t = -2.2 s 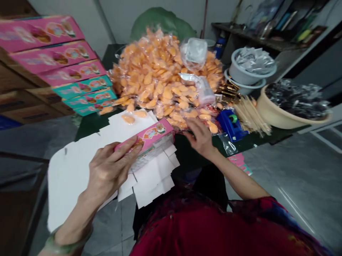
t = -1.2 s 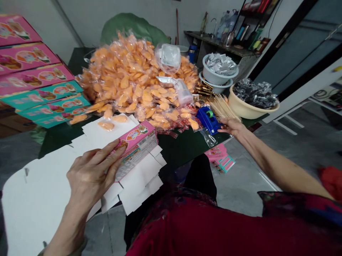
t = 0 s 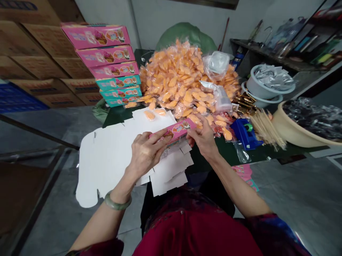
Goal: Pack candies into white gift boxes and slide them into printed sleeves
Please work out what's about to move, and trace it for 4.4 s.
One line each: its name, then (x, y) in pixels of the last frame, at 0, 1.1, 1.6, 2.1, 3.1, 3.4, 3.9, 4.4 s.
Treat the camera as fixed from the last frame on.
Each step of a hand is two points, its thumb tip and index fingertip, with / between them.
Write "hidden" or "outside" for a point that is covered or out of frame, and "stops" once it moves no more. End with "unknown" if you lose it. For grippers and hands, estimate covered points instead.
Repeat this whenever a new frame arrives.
pink printed candy box: (175, 133) (173, 135) (172, 137) (172, 135) (165, 134) (163, 134) (157, 118) hidden
left hand: (166, 142)/(172, 137) (162, 140)/(168, 131) (162, 140)/(169, 132) (160, 143)/(165, 138) (156, 149)/(153, 147) (152, 150)/(151, 148) (137, 120)/(138, 109) unknown
right hand: (186, 128)/(195, 114) (256, 140)/(259, 142) (259, 143)/(266, 146) (260, 155)/(259, 159) unknown

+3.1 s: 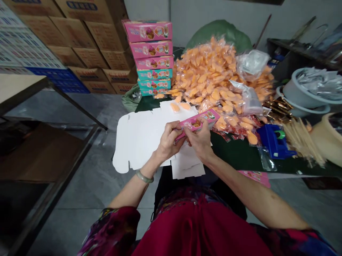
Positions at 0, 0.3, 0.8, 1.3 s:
pink printed candy box: (196, 124) (192, 124) (192, 107) hidden
left hand: (184, 136)/(183, 133) (180, 136)/(181, 133) (174, 106)/(177, 96) unknown

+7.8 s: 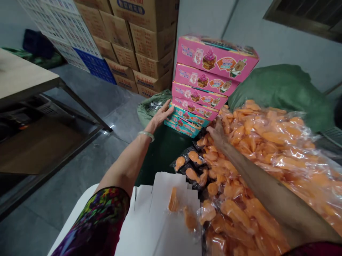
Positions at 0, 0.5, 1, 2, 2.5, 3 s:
wrapped orange candy: (173, 200) (173, 200) (173, 200) (173, 200) (173, 200) (160, 194)
wrapped orange candy: (190, 219) (190, 219) (190, 219) (190, 219) (190, 219) (204, 198)
left hand: (175, 108)/(173, 100) (169, 98)/(174, 104) (164, 81)/(174, 88) (171, 87)/(173, 98) unknown
right hand: (205, 126)/(206, 115) (200, 118)/(204, 111) (207, 110)/(213, 101) (215, 112)/(216, 105) (206, 129)/(206, 121) (195, 203)/(186, 193)

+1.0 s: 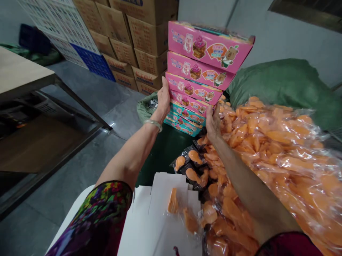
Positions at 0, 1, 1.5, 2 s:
wrapped orange candy: (173, 201) (173, 201) (173, 201) (159, 196)
wrapped orange candy: (189, 220) (189, 220) (189, 220) (204, 199)
left hand: (163, 76)/(173, 84) (170, 83)/(173, 95) unknown
right hand: (208, 107)/(216, 98) (217, 110)/(219, 102) (208, 128)/(208, 119) (195, 205)/(186, 194)

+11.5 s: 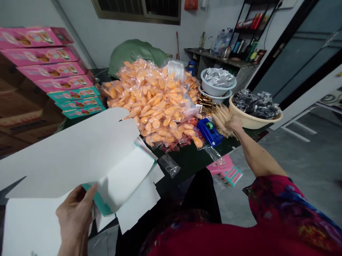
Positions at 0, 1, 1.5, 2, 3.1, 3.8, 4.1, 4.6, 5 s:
white and teal gift box: (110, 171) (112, 171) (102, 178) (105, 167) (105, 167) (105, 167) (105, 167) (102, 174) (108, 170)
wrapped wooden sticks: (224, 121) (169, 147) (114, 174) (117, 181) stops
small red candy packet: hidden hidden hidden hidden hidden (164, 143) (157, 142) (128, 167) (111, 192)

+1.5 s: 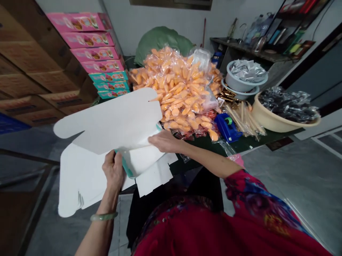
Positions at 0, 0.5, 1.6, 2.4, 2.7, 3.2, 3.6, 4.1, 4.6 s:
white and teal gift box: (134, 146) (138, 136) (138, 136) (138, 136) (138, 136) (136, 141) (138, 141) (133, 141) (133, 138)
small red candy packet: hidden hidden hidden (181, 131) (176, 127) (151, 143) (135, 161) (135, 165) (137, 166)
small clear plastic bag: (228, 149) (228, 149) (228, 149) (228, 149) (228, 149) (228, 149) (228, 149) (222, 146) (219, 144)
right hand: (160, 144)/(155, 148) (195, 133)/(195, 127) (205, 105)/(204, 107) (193, 130)/(190, 132) (187, 147)/(182, 138) (166, 135)/(165, 132) (144, 153)/(139, 139) (220, 149)/(217, 149) (215, 133)/(214, 137)

